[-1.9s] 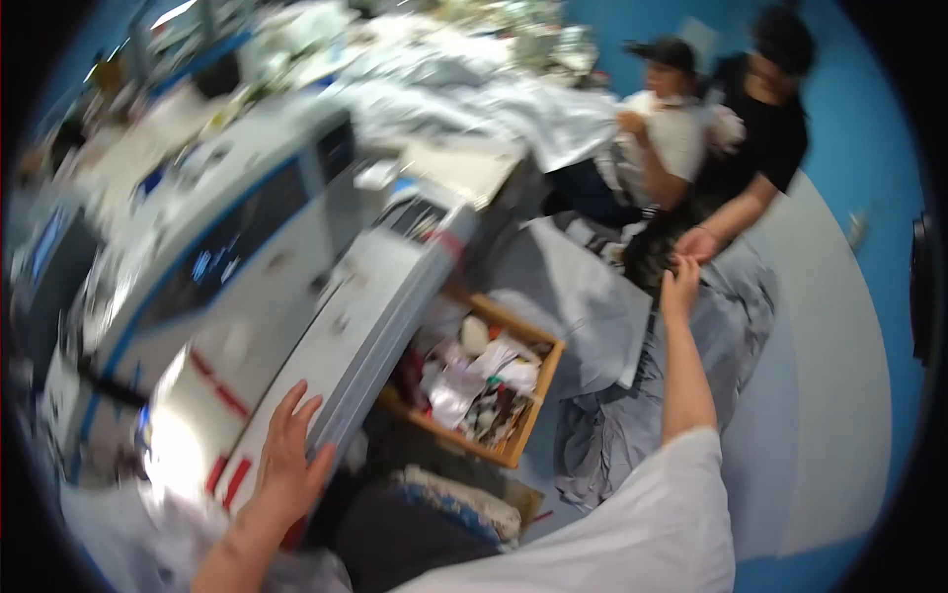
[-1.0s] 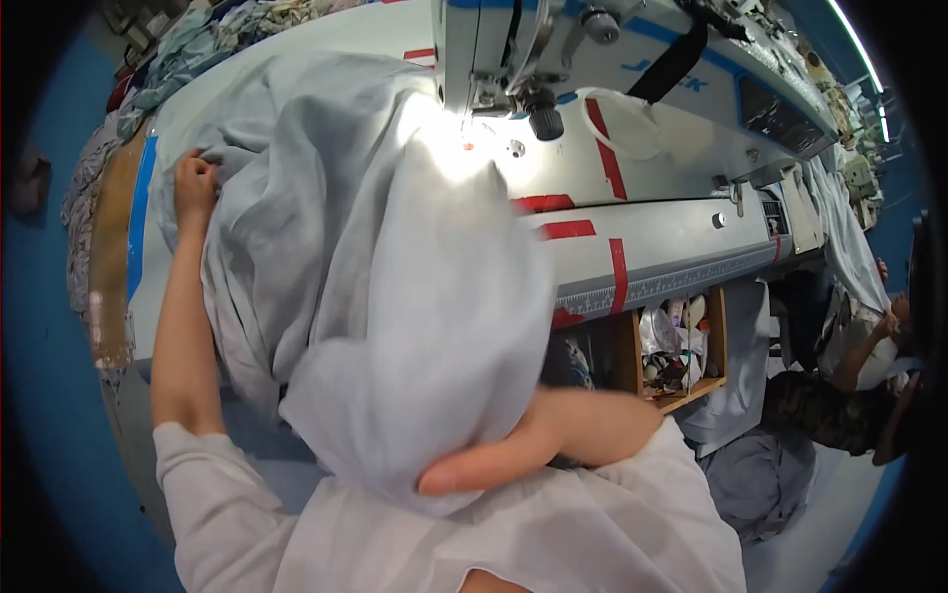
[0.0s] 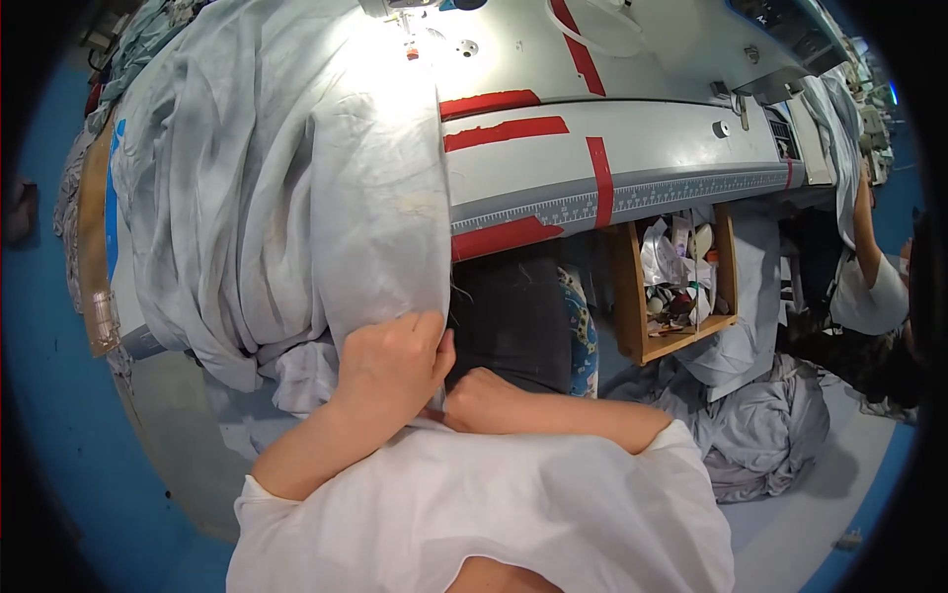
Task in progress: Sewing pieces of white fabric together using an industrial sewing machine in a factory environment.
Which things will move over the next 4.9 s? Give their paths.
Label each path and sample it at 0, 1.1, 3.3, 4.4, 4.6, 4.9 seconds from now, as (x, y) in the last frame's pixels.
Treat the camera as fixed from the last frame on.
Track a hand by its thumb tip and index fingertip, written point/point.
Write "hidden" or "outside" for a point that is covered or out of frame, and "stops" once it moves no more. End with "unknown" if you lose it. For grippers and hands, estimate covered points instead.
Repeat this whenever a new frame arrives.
large pale grey-white fabric: (289, 208) (254, 96) (333, 182) (316, 62) (325, 76) (333, 97)
left hand: (447, 340)/(427, 348) outside (469, 328)/(447, 338) outside outside outside
right hand: (423, 417)/(466, 410) (481, 248)/(455, 247) (449, 425)/(481, 410) (483, 244)/(464, 237) (489, 217)/(472, 213) (492, 191)/(479, 180)

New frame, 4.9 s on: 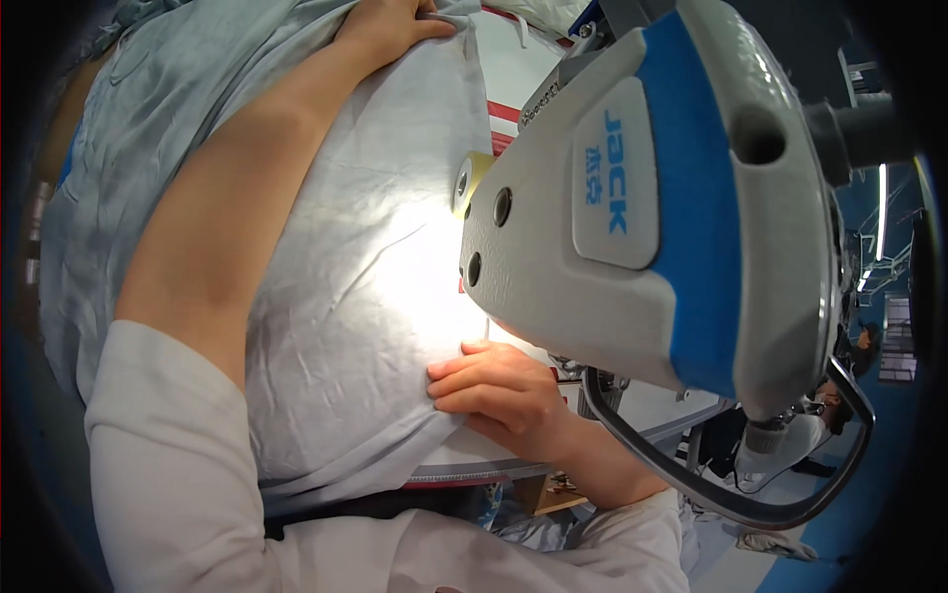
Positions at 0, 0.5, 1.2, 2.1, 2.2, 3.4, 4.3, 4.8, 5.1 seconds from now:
large pale grey-white fabric: (318, 252) (234, 258) (270, 294) (244, 333) (268, 334) (246, 271) (239, 353) (211, 363) (211, 398)
left hand: (449, 34)/(425, 27) (162, 333)/(142, 289) (196, 78)/(191, 65) (412, 475)/(414, 457) (370, 218)/(379, 176) (377, 52)/(358, 28) (246, 206)/(178, 106) (211, 388)/(188, 347) unknown
right hand: (451, 416)/(443, 405) (434, 375)/(428, 369) (284, 592)/(247, 531) (390, 505)/(372, 497) (394, 504)/(375, 496) (418, 404)/(395, 391) (564, 437)/(516, 366) (542, 489)/(584, 432) (392, 520)/(377, 455)

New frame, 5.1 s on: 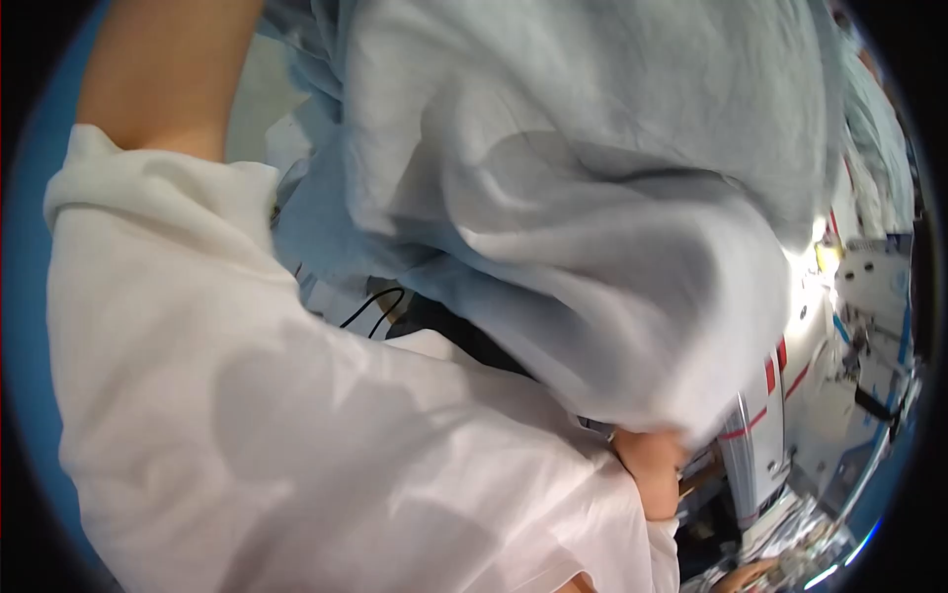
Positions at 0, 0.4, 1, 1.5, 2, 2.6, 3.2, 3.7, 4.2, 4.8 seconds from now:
large pale grey-white fabric: (570, 193) (626, 181) (637, 206) (668, 238) (706, 235) (724, 226) (704, 228) (681, 215) (699, 281) (658, 255)
right hand: (655, 395)/(681, 341) (519, 406)/(516, 375) (507, 394)/(501, 377) (645, 397)/(660, 385) (632, 395)/(632, 382) (676, 385)/(675, 373) (692, 371)/(692, 358) (702, 349)/(712, 333) (636, 418)/(642, 388) (553, 385)/(534, 400)

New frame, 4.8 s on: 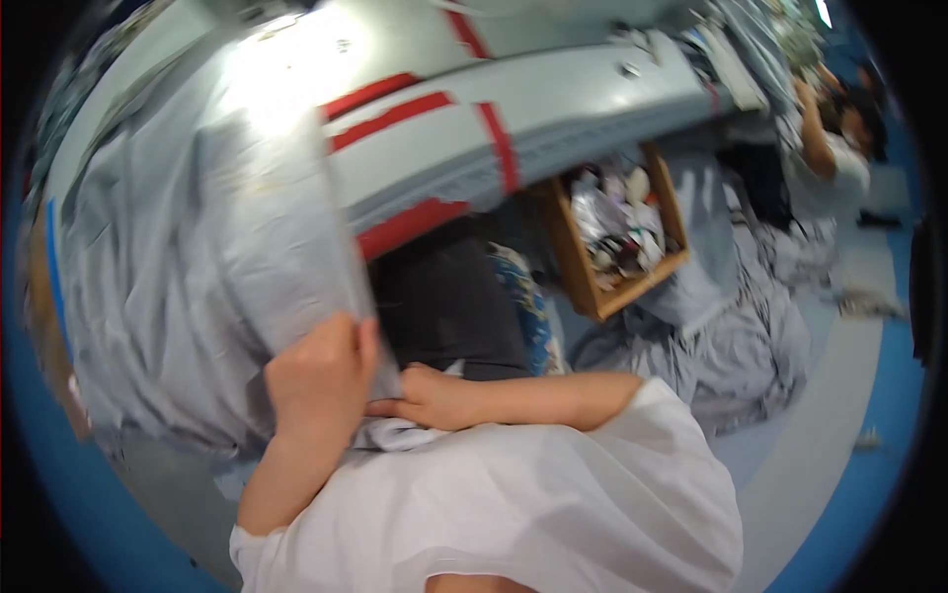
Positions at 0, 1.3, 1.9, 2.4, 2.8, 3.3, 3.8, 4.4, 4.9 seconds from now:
large pale grey-white fabric: (222, 259) (216, 174) (221, 191) (217, 216) (218, 239) (205, 202) (202, 257) (205, 255) (218, 253)
left hand: (365, 327)/(348, 349) (227, 24)/(210, 28) (209, 7)/(198, 13) (205, 81)/(181, 74) (159, 329)/(140, 332) (160, 198)/(134, 143) (380, 309)/(337, 248) (339, 313)/(340, 268) (374, 296)/(368, 281)
right hand: (366, 403)/(401, 408) (381, 320)/(363, 315) (383, 281)/(357, 285) (380, 256)/(362, 263) (376, 247)/(350, 248) (357, 237)/(330, 233) (367, 268)/(346, 259) (343, 424)/(316, 412) (425, 273)/(419, 251)

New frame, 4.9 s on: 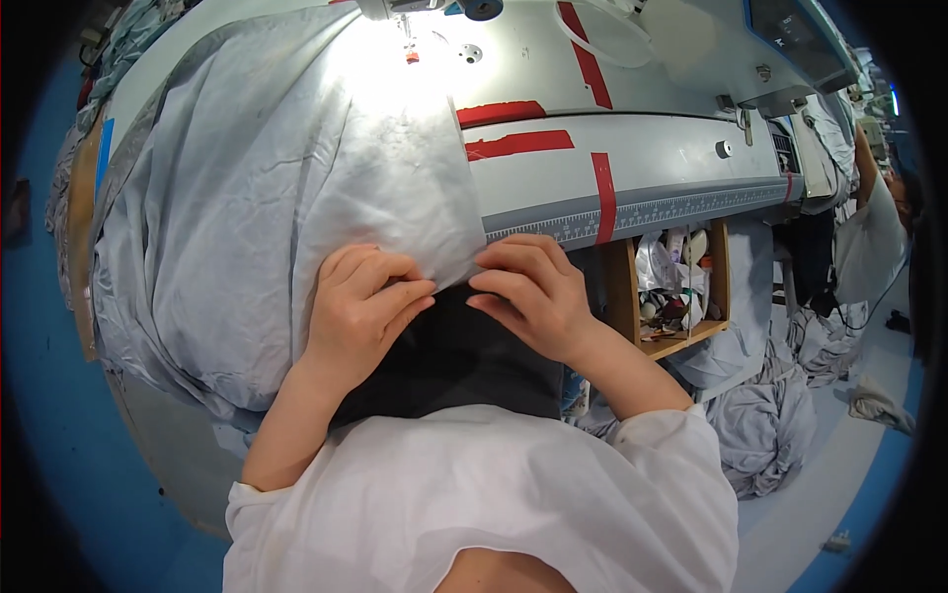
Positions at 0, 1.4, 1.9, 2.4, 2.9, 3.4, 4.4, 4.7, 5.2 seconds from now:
large pale grey-white fabric: (281, 200) (271, 140) (262, 170) (237, 133) (223, 111) (225, 121) (220, 113) (225, 108) (235, 114)
thin white ribbon strip: (600, 56) hidden hidden hidden (393, 116) (384, 129) (356, 140) (341, 165) (356, 127)
left hand: (421, 301)/(421, 287) (207, 50)/(196, 52) (156, 209)/(136, 211) (397, 243)/(417, 137) (363, 162)/(394, 98) (356, 156)/(389, 124) (371, 149)/(410, 125) (385, 150)/(411, 122) (371, 136)/(409, 103)
right hand: (478, 298)/(483, 278) (433, 172)/(405, 158) (443, 174)/(411, 157) (561, 82)/(564, 56) (456, 148)/(457, 130) (448, 147)/(451, 134) (481, 160)/(477, 103) (460, 154)/(437, 124) (491, 145)/(479, 120)

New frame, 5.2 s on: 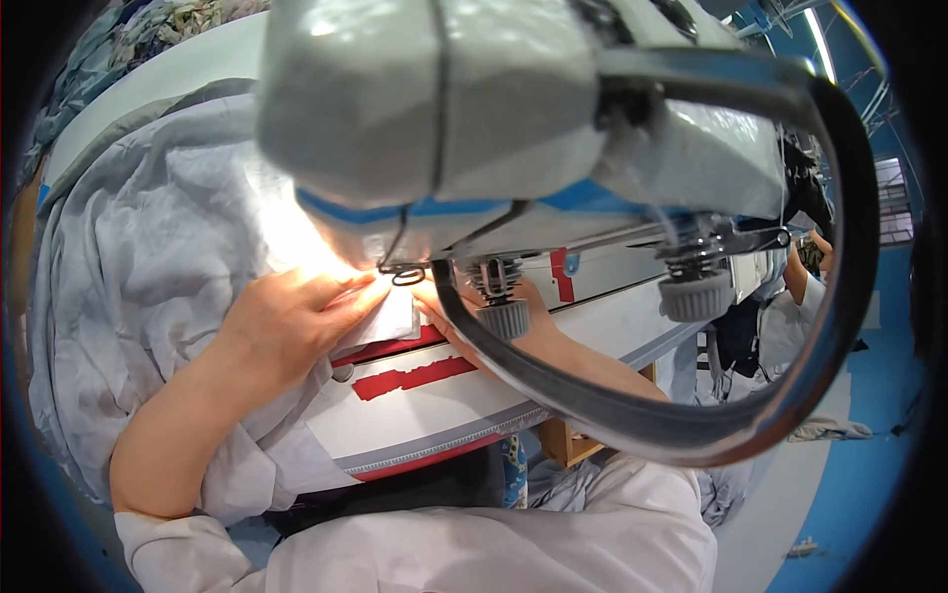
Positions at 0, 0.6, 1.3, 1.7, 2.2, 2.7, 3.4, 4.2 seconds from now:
large pale grey-white fabric: (185, 282) (184, 273) (179, 278) (194, 306) (181, 367) (211, 398) (226, 448) (264, 399)
thin white ribbon strip: (341, 369) (331, 365) (317, 361) (324, 364) (324, 364) (324, 364) (324, 364) (305, 147)
left hand: (337, 324)/(377, 290) (324, 295)/(358, 262) (318, 277)/(346, 256) (194, 242)/(189, 187) (143, 385)/(121, 332) (114, 398)/(79, 356) (371, 519)/(358, 523) (308, 225)/(317, 209)
right hand: (449, 312)/(438, 285) (461, 234)/(459, 203) (483, 257)/(486, 240) (459, 300)/(457, 280) (278, 541)/(257, 506) (361, 522)/(344, 457) (390, 534)/(388, 520) (425, 478)/(413, 474)

